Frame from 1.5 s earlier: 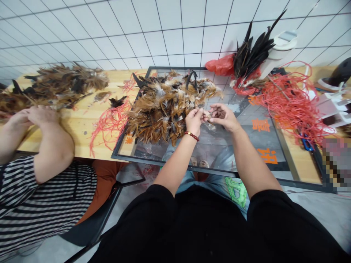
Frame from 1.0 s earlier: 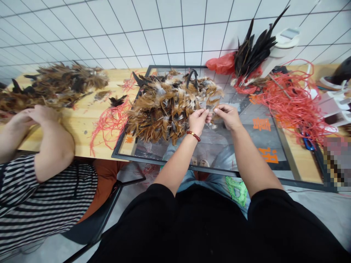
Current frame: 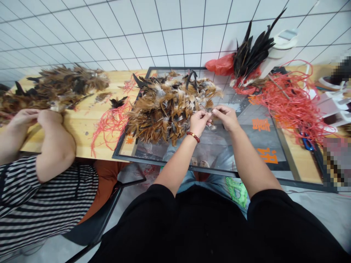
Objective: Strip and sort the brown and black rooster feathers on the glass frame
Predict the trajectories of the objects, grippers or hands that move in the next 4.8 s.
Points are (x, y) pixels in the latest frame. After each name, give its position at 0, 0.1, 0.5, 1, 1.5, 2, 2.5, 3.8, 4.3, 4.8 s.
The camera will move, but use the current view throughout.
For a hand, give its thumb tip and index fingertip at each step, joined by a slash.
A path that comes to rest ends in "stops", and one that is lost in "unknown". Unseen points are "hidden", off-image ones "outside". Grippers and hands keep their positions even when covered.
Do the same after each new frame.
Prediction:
left hand: (212, 113)/(209, 116) (210, 111)/(207, 114) (207, 108)/(202, 113) (213, 117)/(209, 117) (208, 111)/(207, 116) (200, 108)/(201, 113) (207, 111)/(207, 113) (210, 112)/(209, 117) (211, 114)/(210, 118) (214, 116)/(214, 120)
right hand: (212, 112)/(213, 113) (213, 109)/(214, 112) (213, 116)/(213, 117) (209, 113)/(213, 118) (220, 106)/(219, 105) (219, 109)/(217, 111) (210, 109)/(211, 113) (210, 110)/(211, 112) (209, 112)/(211, 113) (211, 111)/(213, 115)

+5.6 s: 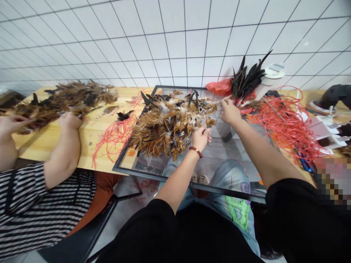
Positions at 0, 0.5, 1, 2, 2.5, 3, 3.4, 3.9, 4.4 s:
small bunch of brown feathers: (210, 123) (209, 123) (218, 131) (222, 126) (223, 126) (221, 128) (222, 127) (219, 128) (218, 130)
right hand: (221, 114)/(219, 102) (217, 118)/(216, 116) (227, 127)/(227, 126) (219, 127)/(219, 130) (218, 127)/(219, 130) (219, 127)/(217, 130) (218, 128)/(218, 130) (216, 131)/(218, 135) (215, 136)/(217, 137)

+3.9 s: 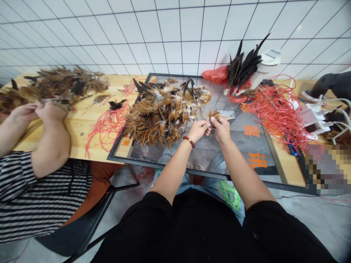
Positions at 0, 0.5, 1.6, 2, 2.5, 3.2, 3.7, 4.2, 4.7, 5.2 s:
small bunch of brown feathers: (213, 116) (213, 118) (199, 114) (198, 113) (201, 115) (207, 118) (204, 123) stops
left hand: (212, 123)/(211, 128) (211, 126)/(211, 129) (205, 119)/(205, 120) (202, 118)/(202, 119) (204, 119)/(203, 120) (205, 118)/(203, 119) (201, 115)/(201, 116) (203, 117)/(201, 120) (205, 118)/(203, 120) (207, 119)/(205, 121)
right hand: (211, 118)/(213, 123) (210, 123)/(211, 125) (223, 114)/(222, 115) (223, 121)/(223, 113) (220, 117)/(219, 117) (215, 119)/(214, 119) (215, 118)/(212, 119) (213, 118)/(211, 119) (219, 116)/(219, 116) (208, 123)/(209, 123)

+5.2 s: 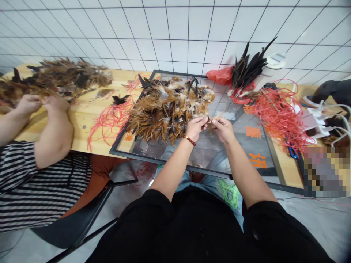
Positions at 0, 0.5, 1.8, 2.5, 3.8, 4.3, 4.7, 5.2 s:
small bunch of brown feathers: (209, 123) (209, 123) (209, 123) (212, 123) (209, 123) (206, 115) stops
single brown feather: hidden hidden hidden hidden (218, 128) (221, 122) (216, 121) (221, 119)
right hand: (212, 121)/(212, 122) (211, 120)/(212, 121) (212, 121)/(214, 123) (218, 116)/(218, 117) (222, 125)/(220, 125) (218, 119)/(220, 119) (208, 125)/(211, 115) (215, 120)/(217, 118)

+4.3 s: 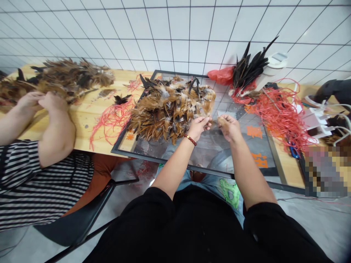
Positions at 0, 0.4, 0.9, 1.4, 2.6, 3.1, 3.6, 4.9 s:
small bunch of brown feathers: (207, 115) (208, 117) (207, 115) (213, 119) (203, 111) (204, 111) (213, 114) (210, 114)
single brown feather: (222, 122) (216, 121) (221, 119) (223, 117) (223, 114) (226, 113) hidden hidden
left hand: (211, 118)/(210, 120) (209, 117)/(209, 119) (209, 117)/(210, 120) (215, 125)/(214, 127) (207, 115)/(207, 117) (209, 116)/(209, 118) (214, 120)/(212, 122) (212, 119)/(212, 122)
right hand: (219, 118)/(221, 119) (208, 124)/(212, 115) (216, 119)/(218, 118) (220, 117)/(223, 111) (222, 115)/(222, 119) (227, 113)/(228, 119) (218, 117)/(219, 120) (213, 120)/(215, 122)

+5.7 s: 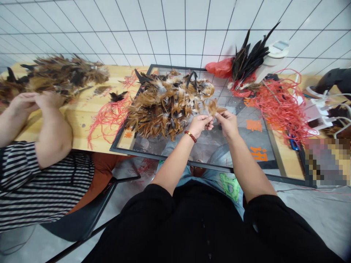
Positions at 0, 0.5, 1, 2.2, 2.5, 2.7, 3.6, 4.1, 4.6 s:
small bunch of brown feathers: (212, 110) (206, 109) (206, 108) (205, 106) (194, 101) (192, 101) (202, 105) (209, 108) (207, 106)
left hand: (216, 116)/(213, 121) (210, 113)/(209, 116) (210, 113)/(209, 115) (209, 111)/(209, 114) (199, 105)/(200, 109) (197, 105)/(198, 109) (208, 110)/(206, 114) (213, 114)/(210, 118) (210, 112)/(207, 117)
right hand: (213, 113)/(217, 118) (211, 117)/(216, 110) (210, 117)/(213, 113) (213, 116)/(216, 108) (214, 118)/(214, 117) (210, 120)/(210, 119) (214, 112)/(216, 114) (213, 113)/(215, 115) (211, 116)/(214, 118)

